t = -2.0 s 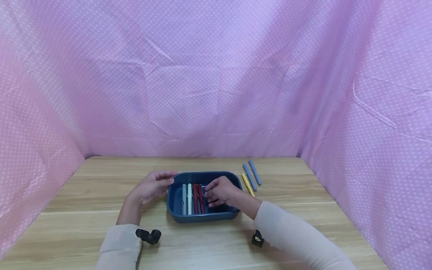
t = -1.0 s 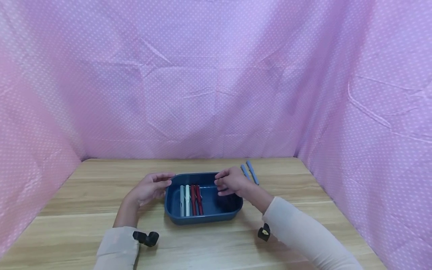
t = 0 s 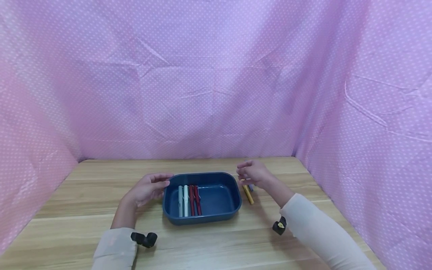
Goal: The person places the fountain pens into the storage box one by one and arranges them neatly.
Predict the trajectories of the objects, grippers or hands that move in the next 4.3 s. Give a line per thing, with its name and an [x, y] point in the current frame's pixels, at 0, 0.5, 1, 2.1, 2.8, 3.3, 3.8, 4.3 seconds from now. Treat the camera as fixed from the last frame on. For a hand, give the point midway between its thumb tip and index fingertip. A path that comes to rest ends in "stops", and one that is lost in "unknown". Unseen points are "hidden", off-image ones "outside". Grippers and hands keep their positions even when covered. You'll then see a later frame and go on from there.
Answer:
right hand: [236, 171] [248, 169] [252, 168] [249, 171] [250, 169] [250, 169] [250, 167] [250, 164]

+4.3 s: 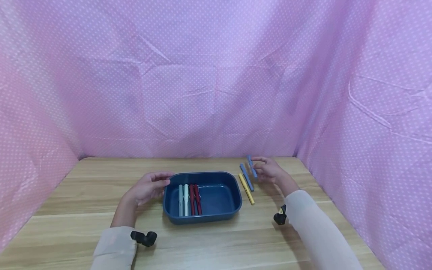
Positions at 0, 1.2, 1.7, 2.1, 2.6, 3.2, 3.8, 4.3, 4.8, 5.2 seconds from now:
blue fountain pen: [252, 168] [242, 170] [233, 172] [224, 178] [218, 187] [211, 194] [208, 198] [206, 198] stops
right hand: [252, 164] [242, 166] [232, 168] [222, 174] [215, 183] [208, 191] [205, 197] [203, 197] [202, 201] [202, 201]

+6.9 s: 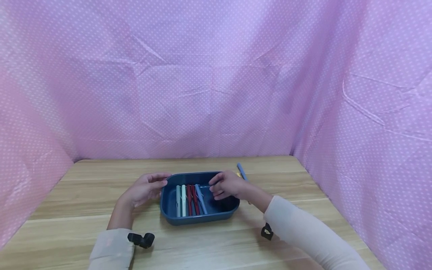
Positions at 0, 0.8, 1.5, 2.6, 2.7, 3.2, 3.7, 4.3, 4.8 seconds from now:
right hand: [208, 189] [224, 169] [237, 163] [243, 169] [243, 170] [242, 171] [242, 172] [241, 174] [243, 169]

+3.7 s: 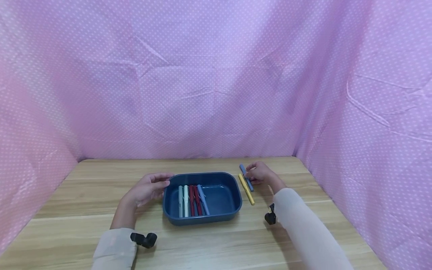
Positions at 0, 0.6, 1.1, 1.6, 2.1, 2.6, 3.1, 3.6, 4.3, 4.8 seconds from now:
blue fountain pen: [247, 178] [247, 177] [249, 177] [249, 175] [249, 173] [248, 173] [247, 175] [243, 176] [226, 183] [218, 190]
right hand: [245, 174] [244, 175] [246, 171] [246, 170] [247, 168] [246, 169] [245, 170] [240, 171] [223, 178] [215, 186]

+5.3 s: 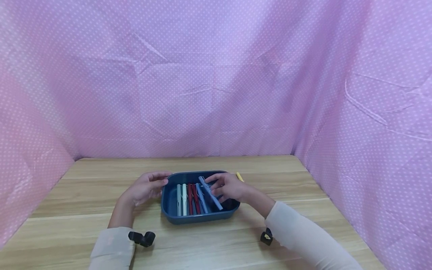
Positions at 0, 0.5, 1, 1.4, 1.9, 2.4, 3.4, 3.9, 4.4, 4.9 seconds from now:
right hand: [207, 189] [208, 192] [206, 194] [206, 193] [204, 197] [205, 199] [206, 198] [210, 190] [215, 180] [223, 170]

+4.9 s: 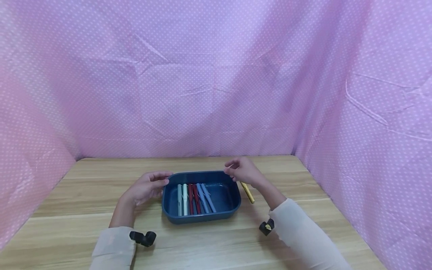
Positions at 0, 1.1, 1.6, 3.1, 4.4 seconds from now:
right hand: [224, 170] [238, 169] [241, 171] [243, 181] [243, 187]

